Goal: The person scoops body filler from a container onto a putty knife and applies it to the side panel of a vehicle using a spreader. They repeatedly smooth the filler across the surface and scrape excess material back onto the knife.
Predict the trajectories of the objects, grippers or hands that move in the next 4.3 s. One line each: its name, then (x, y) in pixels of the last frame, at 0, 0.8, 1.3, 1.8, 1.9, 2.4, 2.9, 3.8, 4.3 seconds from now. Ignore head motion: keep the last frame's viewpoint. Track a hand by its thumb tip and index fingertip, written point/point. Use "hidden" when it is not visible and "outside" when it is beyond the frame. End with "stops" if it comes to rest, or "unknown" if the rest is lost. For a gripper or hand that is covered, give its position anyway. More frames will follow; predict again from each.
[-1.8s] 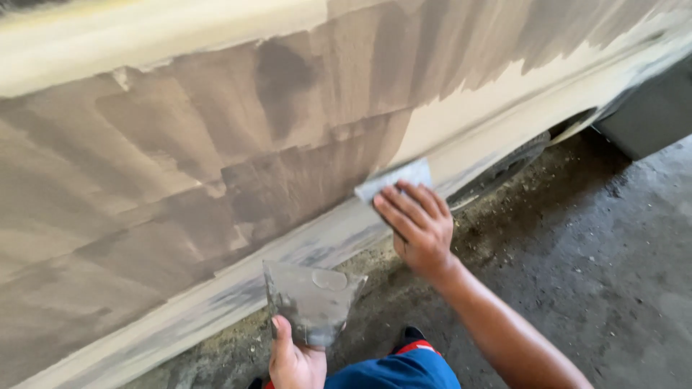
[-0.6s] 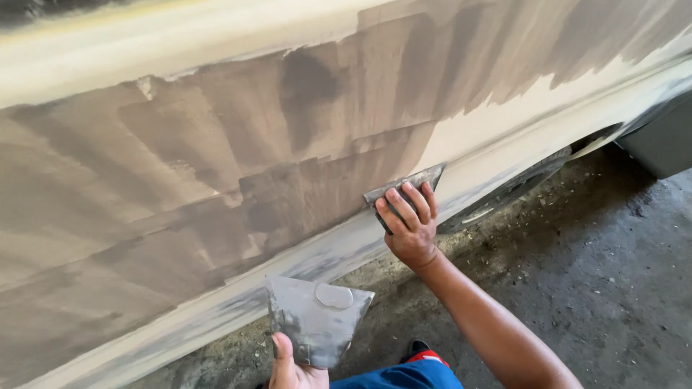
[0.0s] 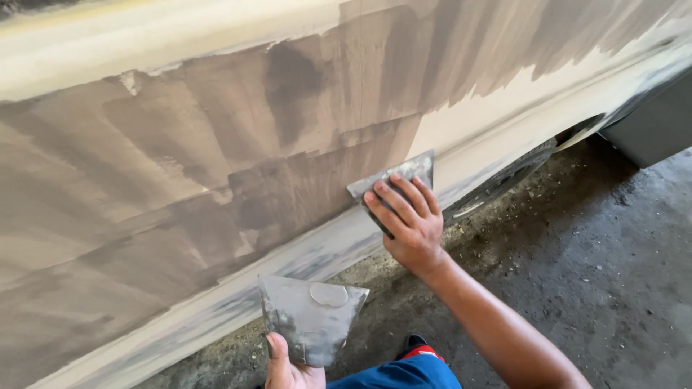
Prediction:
metal putty blade with grey filler: (309, 316) (311, 313) (362, 313) (370, 328) (373, 334) (374, 321) (348, 324) (319, 304) (327, 292)
stained metal spreader blade: (395, 188) (437, 239) (426, 263) (443, 277) (442, 277) (435, 269) (401, 293) (395, 323) (405, 299)
left hand: (268, 338)/(283, 303) (267, 334)/(290, 301) (306, 317)/(342, 288) (315, 316)/(340, 299) (319, 320)/(346, 312) (325, 320)/(355, 298) (314, 308)/(328, 300) (283, 301)/(307, 302) (298, 308)/(319, 303)
right hand: (386, 206)/(368, 195) (459, 237)/(452, 214) (446, 266)/(440, 245) (472, 276)/(464, 253) (471, 275)/(463, 251) (468, 275)/(451, 253) (422, 286)/(405, 274) (422, 313)/(414, 304) (413, 307)/(402, 280)

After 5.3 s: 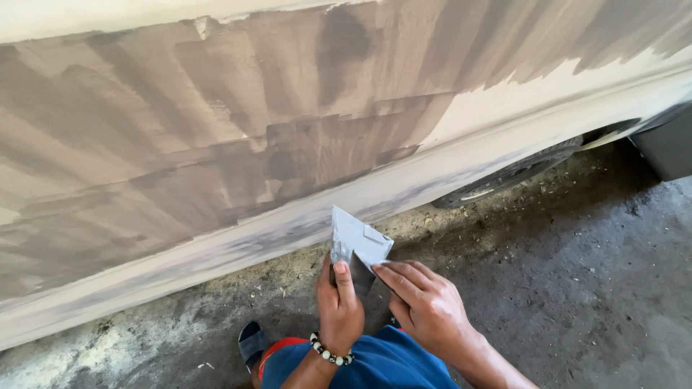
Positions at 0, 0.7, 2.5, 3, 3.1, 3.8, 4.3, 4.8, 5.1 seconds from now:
metal putty blade with grey filler: (354, 240) (363, 255) hidden (336, 284) (334, 285) (330, 287) (333, 284) (330, 282) (326, 286)
stained metal spreader blade: (364, 273) (490, 113) (482, 118) (440, 176) (435, 178) (433, 180) (471, 117) (402, 194) (457, 142)
right hand: (392, 294)/(379, 263) (503, 133)/(486, 114) (466, 138)/(452, 117) (427, 192)/(413, 178) (425, 195)/(410, 181) (423, 191)/(410, 177) (459, 139)/(445, 117) (400, 215)/(383, 199) (455, 168)/(437, 148)

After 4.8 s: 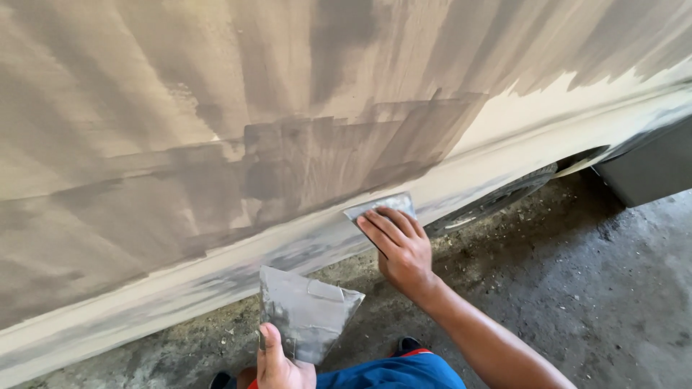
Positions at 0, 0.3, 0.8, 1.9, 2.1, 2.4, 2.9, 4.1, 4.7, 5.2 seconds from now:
metal putty blade with grey filler: (306, 311) (302, 315) (301, 318) (305, 308) (305, 314) (320, 310) (326, 301) (371, 245) (383, 256) (373, 263)
stained metal spreader blade: (381, 213) (435, 156) (383, 197) (388, 204) (463, 145) (478, 128) (468, 152) (394, 260) (497, 164) (498, 128)
left hand: (261, 328)/(274, 303) (257, 328)/(273, 309) (254, 334)/(275, 312) (258, 327)/(277, 304) (260, 328)/(278, 308) (276, 323)/(293, 298) (286, 314)/(302, 292) (367, 275)/(371, 253) (353, 268)/(367, 258) (343, 278)/(356, 272)
right hand: (379, 235)/(361, 218) (434, 183)/(416, 162) (367, 216)/(353, 202) (394, 218)/(375, 204) (462, 163)/(449, 149) (458, 143)/(454, 126) (466, 169)/(458, 155) (424, 266)/(405, 243) (511, 190)/(501, 167) (486, 146)/(480, 128)

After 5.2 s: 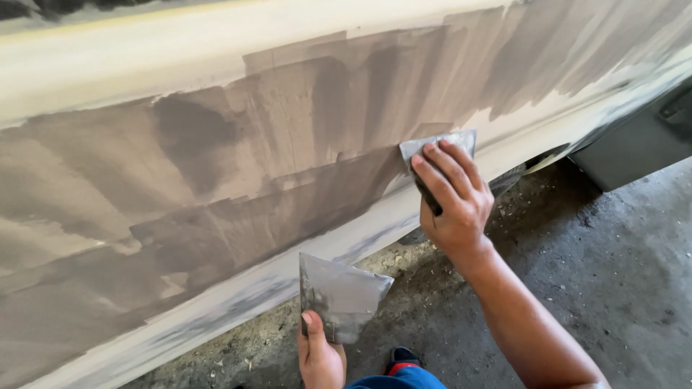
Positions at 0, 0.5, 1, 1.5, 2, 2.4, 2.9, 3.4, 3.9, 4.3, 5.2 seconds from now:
metal putty blade with grey filler: (338, 295) (332, 307) (331, 309) (329, 315) (327, 318) (323, 322) (309, 322) (321, 316) (316, 318) (298, 330) (297, 324)
stained metal spreader blade: (437, 158) (389, 209) (463, 132) (407, 201) (468, 131) (400, 201) (397, 198) (471, 131) (418, 205) (383, 222) (377, 217)
left hand: (306, 315)/(322, 305) (295, 328)/(306, 307) (295, 329)/(305, 307) (290, 334)/(300, 310) (288, 341)/(299, 316) (281, 345)/(293, 322) (270, 346)/(280, 323) (283, 335)/(291, 311) (274, 338)/(290, 314) (254, 353)/(271, 321) (256, 348)/(271, 320)
right hand: (428, 176)/(417, 160) (392, 222)/(381, 211) (453, 149)/(446, 131) (400, 212)/(392, 202) (464, 150)/(457, 132) (386, 211)/(380, 200) (391, 213)/(382, 200) (458, 148)/(452, 131) (420, 214)/(426, 195) (394, 222)/(397, 219) (391, 222)/(391, 216)

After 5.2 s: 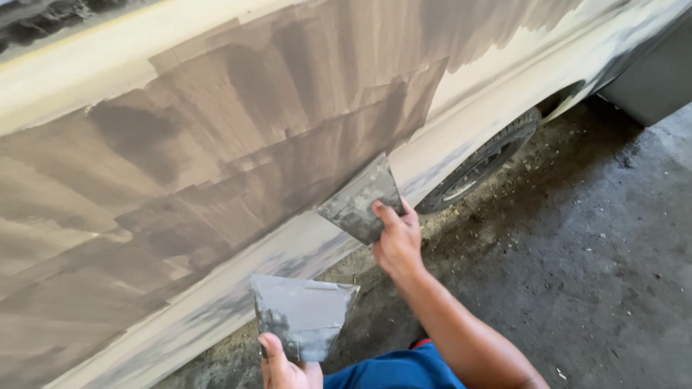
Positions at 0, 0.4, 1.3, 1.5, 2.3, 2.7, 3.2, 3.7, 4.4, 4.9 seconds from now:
metal putty blade with grey filler: (301, 313) (308, 310) (300, 309) (304, 305) (299, 300) (304, 300) (306, 279) (353, 250) (371, 272) (331, 293)
stained metal spreader blade: (363, 202) (370, 201) (443, 151) (392, 180) (379, 192) (388, 189) (387, 250) (404, 297) (425, 171) (469, 174)
left hand: (261, 339)/(278, 312) (266, 331)/(283, 304) (254, 328)/(273, 299) (258, 325)/(278, 297) (253, 320)/(273, 292) (260, 313)/(282, 287) (268, 290)/(286, 272) (316, 263)/(336, 261) (333, 288)/(339, 268) unknown
right hand: (378, 205)/(377, 199) (385, 205)/(383, 200) (440, 170)/(447, 144) (390, 197)/(392, 173) (391, 203)/(388, 177) (392, 204)/(393, 172) (410, 248)/(401, 226) (417, 293)/(404, 278) (425, 175)/(431, 159) (469, 180)/(468, 168)

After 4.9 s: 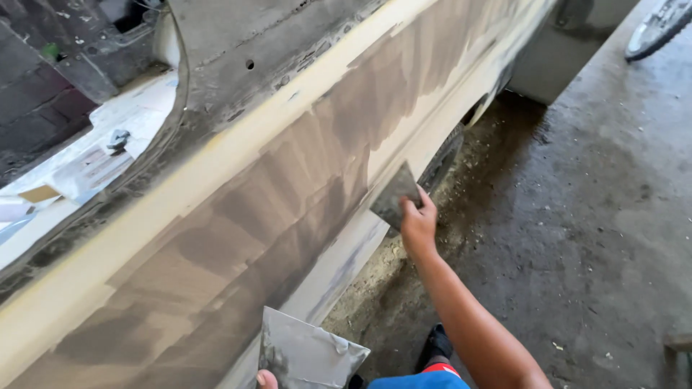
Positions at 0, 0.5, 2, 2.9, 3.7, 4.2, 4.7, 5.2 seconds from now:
metal putty blade with grey filler: (309, 357) (288, 378) (313, 345) (366, 269) (379, 267) (376, 269) (343, 305) (344, 305)
stained metal spreader blade: (396, 197) (355, 233) (364, 268) (449, 268) (407, 265) (411, 288) (379, 138) (375, 198)
right hand: (398, 202)/(394, 191) (364, 235)/(364, 221) (375, 261)/(372, 247) (461, 268)/(448, 257) (437, 259)/(412, 243) (435, 283)/(409, 276) (382, 157)/(364, 147) (371, 210)/(357, 203)

